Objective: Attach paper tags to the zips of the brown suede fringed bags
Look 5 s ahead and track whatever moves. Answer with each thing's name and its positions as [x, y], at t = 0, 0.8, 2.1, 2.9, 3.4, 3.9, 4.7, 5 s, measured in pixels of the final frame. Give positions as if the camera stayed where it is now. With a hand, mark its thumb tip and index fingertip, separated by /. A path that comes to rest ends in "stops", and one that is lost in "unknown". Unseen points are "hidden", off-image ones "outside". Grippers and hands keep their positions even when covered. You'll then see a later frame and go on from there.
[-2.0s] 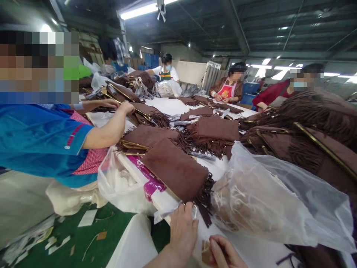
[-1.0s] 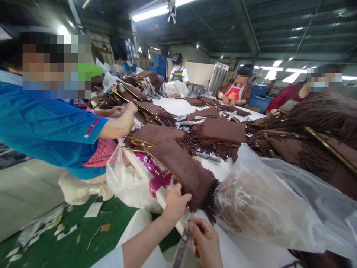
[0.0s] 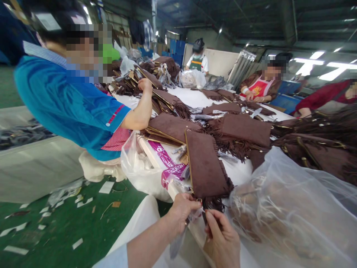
brown suede fringed bag: [206, 165] [205, 165] [202, 165] stops
left hand: [202, 204]/[197, 203] [202, 210]/[199, 205] [201, 203]/[202, 197] [197, 207]/[197, 203] unknown
right hand: [206, 214]/[203, 214] [206, 207]/[204, 209] [201, 201]/[201, 207] [202, 203]/[201, 207] [200, 203]/[202, 205] [198, 207]/[201, 201] [187, 219]/[188, 210] [187, 222]/[188, 214]

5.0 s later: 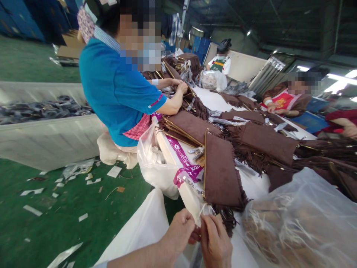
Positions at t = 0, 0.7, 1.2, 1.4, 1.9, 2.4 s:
left hand: [194, 226]/[196, 224] [197, 227]/[197, 230] [205, 217]/[204, 220] [203, 214]/[201, 217] [205, 205]/[198, 207] [207, 215]/[201, 211]
right hand: [202, 224]/[202, 216] [204, 213]/[200, 224] [204, 217]/[198, 225] [204, 218]/[198, 226] [213, 222]/[216, 210] [224, 225]/[218, 223]

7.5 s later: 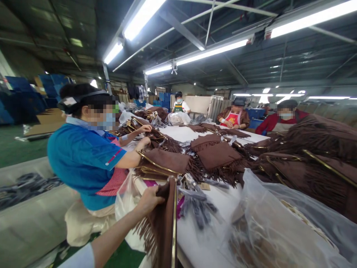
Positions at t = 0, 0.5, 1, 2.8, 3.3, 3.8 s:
brown suede fringed bag: [162, 223] [190, 219] [172, 209] hidden [204, 203] hidden
left hand: [163, 202]/[166, 196] [209, 242]/[205, 213] [185, 198]/[196, 197] unknown

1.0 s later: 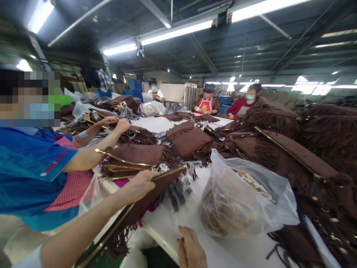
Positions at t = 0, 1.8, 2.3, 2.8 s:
brown suede fringed bag: [139, 205] hidden [176, 188] hidden

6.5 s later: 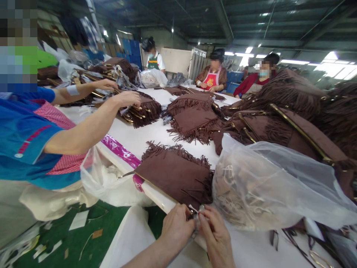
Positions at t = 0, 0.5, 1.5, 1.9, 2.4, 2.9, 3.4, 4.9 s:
brown suede fringed bag: [176, 176] [184, 172] [187, 169] [186, 169] [186, 169] [184, 168] [185, 168] hidden
left hand: [191, 221]/[191, 220] [175, 180]/[170, 176] [161, 211]/[164, 212] [160, 210]/[163, 211] [161, 210]/[163, 212] [157, 204]/[160, 199] [168, 193]/[168, 196] unknown
right hand: [203, 219]/[198, 215] [193, 214]/[190, 218] [172, 200]/[171, 204] [171, 196]/[171, 201] [170, 198]/[172, 203] [176, 191]/[177, 196] [181, 198]/[184, 203] [183, 210]/[183, 214]

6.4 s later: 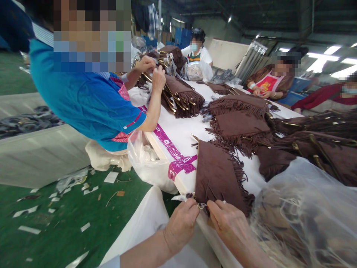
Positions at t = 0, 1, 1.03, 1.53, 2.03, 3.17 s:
brown paper tag with string: [211, 222] [210, 220] [210, 220] [209, 220] [210, 219] [203, 212]
left hand: [196, 210]/[200, 218] [194, 211]/[200, 212] [194, 212]/[201, 212] [195, 209]/[201, 206] [196, 204]/[200, 202] [207, 176]/[210, 178]
right hand: [215, 209]/[210, 215] [213, 208]/[207, 213] [213, 208]/[207, 213] [210, 206]/[206, 210] [208, 205]/[200, 204] [203, 193]/[200, 194]

